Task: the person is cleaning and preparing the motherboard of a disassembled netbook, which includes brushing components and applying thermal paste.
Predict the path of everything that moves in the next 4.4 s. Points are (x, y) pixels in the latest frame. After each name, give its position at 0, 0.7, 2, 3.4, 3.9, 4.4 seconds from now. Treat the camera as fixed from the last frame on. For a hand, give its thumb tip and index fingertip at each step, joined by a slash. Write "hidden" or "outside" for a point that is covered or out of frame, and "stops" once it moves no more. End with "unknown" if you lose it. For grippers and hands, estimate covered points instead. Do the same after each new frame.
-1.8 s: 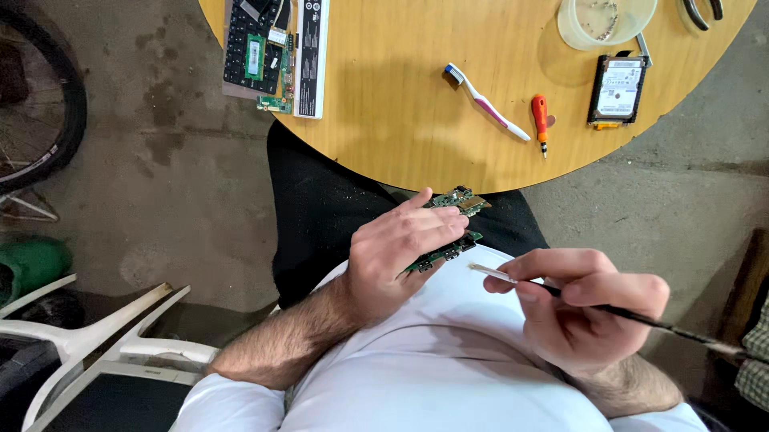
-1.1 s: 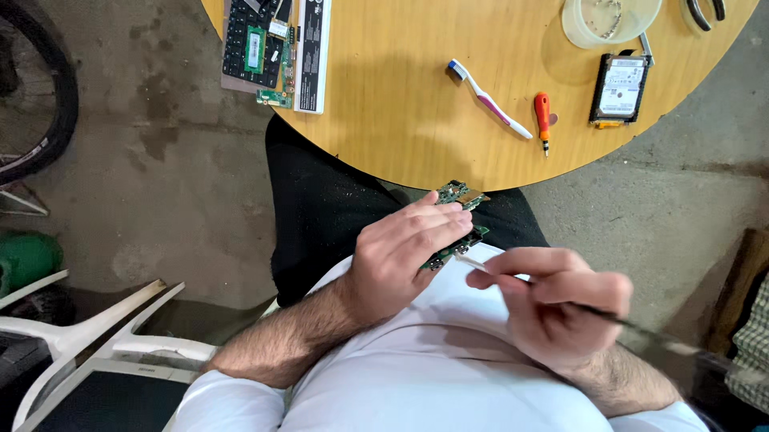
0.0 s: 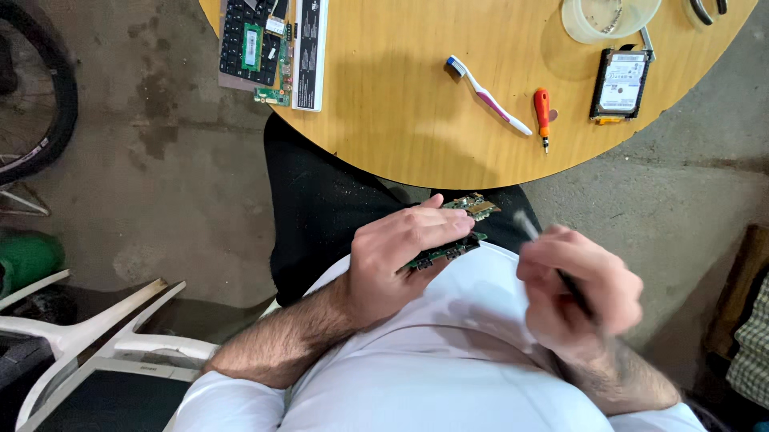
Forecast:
thin black-handled paintbrush: (577, 296) (530, 296) (530, 293) (535, 289) (531, 291) (611, 329)
left hand: (454, 251)/(466, 233) (462, 261)/(463, 229) stops
right hand: (544, 259)/(536, 252) (464, 257)/(472, 251) (467, 262)/(473, 258) (466, 261)/(470, 256) (467, 267)/(470, 256) (514, 300)/(559, 304)

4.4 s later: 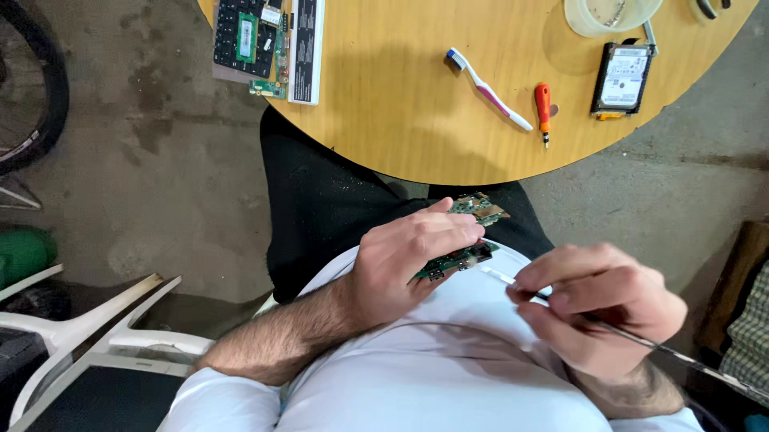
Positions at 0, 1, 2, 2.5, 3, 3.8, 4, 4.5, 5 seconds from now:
green netbook motherboard: (447, 235) (441, 224) (440, 221) stops
thin black-handled paintbrush: (613, 329) (612, 329) (627, 309) (599, 325) (628, 315) (595, 322) (619, 322) (600, 328) (627, 305)
left hand: (459, 265)/(473, 238) (446, 245)/(471, 236) (439, 238)/(469, 233) (432, 239)/(470, 233) (438, 244)/(468, 232) (442, 253)/(472, 229) (448, 252)/(468, 225) (444, 251)/(470, 227) (438, 244)/(467, 220)
right hand: (515, 299)/(561, 303) (523, 291)/(544, 316) (539, 276)/(577, 288) (513, 284)/(545, 299) (550, 279)/(577, 294) (516, 291)/(527, 304) (541, 282)/(552, 301) (522, 284)/(539, 303) (555, 265)/(585, 287)

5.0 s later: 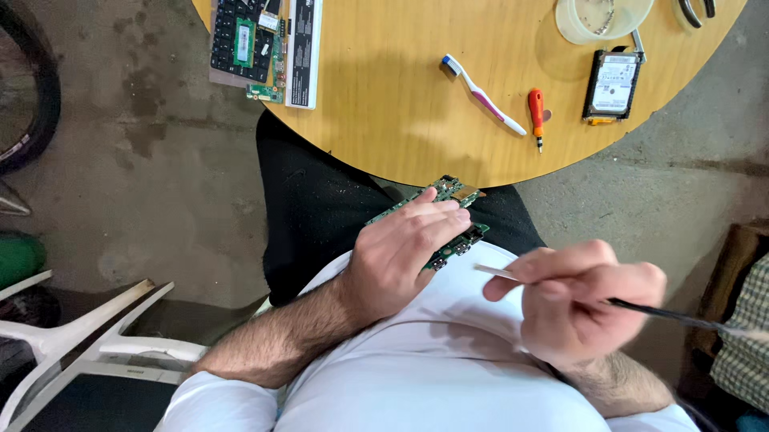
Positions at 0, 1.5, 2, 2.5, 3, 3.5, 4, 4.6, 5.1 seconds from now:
thin black-handled paintbrush: (622, 304) (584, 336) (615, 353) (531, 348) (587, 337) (569, 345) (603, 272) (573, 336) (569, 332)
left hand: (437, 245)/(466, 222) (444, 240)/(473, 225) (432, 238)/(470, 225) (452, 249)/(469, 223) (453, 249)/(474, 226) (453, 242)/(475, 226) (438, 231)/(469, 218) (450, 235)/(470, 216) (449, 235)/(471, 215)
right hand: (552, 265)/(581, 286) (504, 293)/(519, 312) (532, 318)/(582, 329) (481, 316)/(515, 338) (502, 300)/(536, 314) (494, 314)/(493, 325) (535, 261)/(566, 274) (501, 297)/(532, 311) (497, 291)/(518, 320)

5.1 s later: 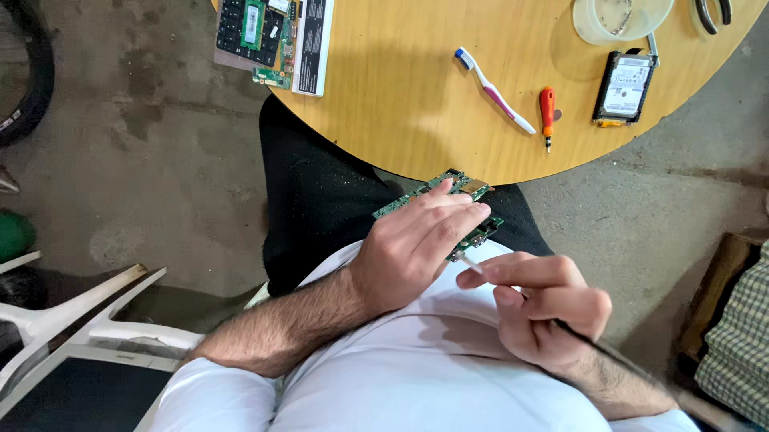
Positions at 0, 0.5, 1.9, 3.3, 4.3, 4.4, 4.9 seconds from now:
thin black-handled paintbrush: (579, 334) (594, 339) (593, 342) (614, 301) (627, 284) (625, 283) (587, 292)
left hand: (461, 231)/(484, 211) (463, 232)/(484, 214) (470, 242)/(492, 221) (443, 221)/(480, 210) (465, 241)/(473, 214) (461, 248)/(474, 218) (477, 242)/(489, 214)
right hand: (507, 289)/(527, 319) (521, 303)/(552, 319) (516, 307)/(550, 319) (534, 303)/(562, 301) (561, 288)/(590, 284) (569, 275)/(594, 279) (490, 234)/(507, 215)

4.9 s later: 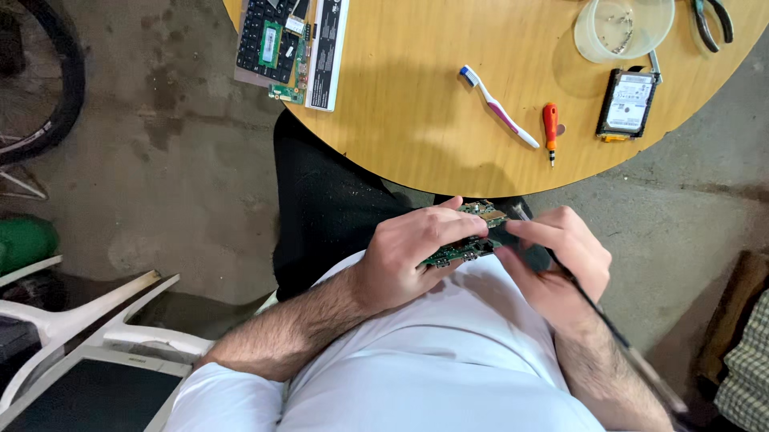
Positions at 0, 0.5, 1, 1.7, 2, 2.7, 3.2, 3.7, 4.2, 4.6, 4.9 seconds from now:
green netbook motherboard: (453, 235) (460, 239) (454, 231) (462, 217) (445, 206) (473, 235) (467, 240) (447, 221) (448, 215) (445, 218) (452, 222)
thin black-handled paintbrush: (589, 302) (621, 291) (608, 326) (575, 333) (552, 310) (600, 306) (603, 243) (479, 87) (481, 78) stops
white and pink toothbrush: (497, 109) (497, 109) (497, 109) (497, 109) (497, 109) (497, 109) (497, 109) (497, 107) (490, 113) (503, 103) (522, 209)
left hand: (479, 250)/(491, 223) (479, 263)/(494, 235) (476, 253)/(503, 241) (428, 225)/(444, 194) (435, 225)/(427, 187) (471, 254)/(454, 213) (465, 254)/(452, 210) (454, 238)/(428, 180) (457, 236)/(427, 183) (459, 234)/(407, 174) (453, 237)/(440, 195)
right hand: (494, 244)/(510, 226) (500, 262)/(505, 250) (490, 259)/(488, 255) (492, 244)/(498, 248) (499, 277)/(492, 264) (470, 261)/(495, 267) (487, 210)/(504, 220) (487, 123)/(490, 110) (481, 117)/(491, 104) (494, 109)/(507, 102) (522, 220)/(514, 212)

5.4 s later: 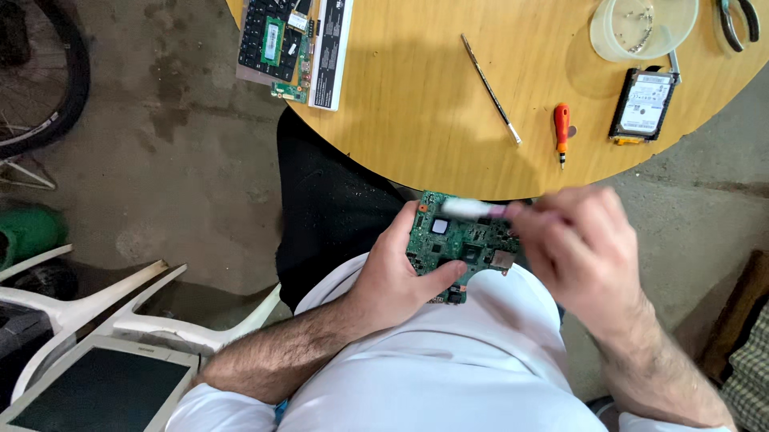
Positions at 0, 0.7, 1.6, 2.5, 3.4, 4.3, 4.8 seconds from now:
white and pink toothbrush: (520, 214) (514, 242) (533, 203) (529, 227) (557, 224) (595, 227) (603, 222)
left hand: (464, 263)/(448, 213) (469, 266)/(455, 213) (468, 272)/(453, 219) (467, 265)/(451, 211) (459, 260)/(443, 205) (456, 258)/(435, 207) (450, 253)/(438, 196)
right hand: (520, 215)/(520, 222) (497, 250)/(498, 239) (541, 199)/(533, 206) (531, 230)/(524, 232) (550, 223)/(560, 233) (590, 215)/(594, 229) (600, 208)/(596, 217)

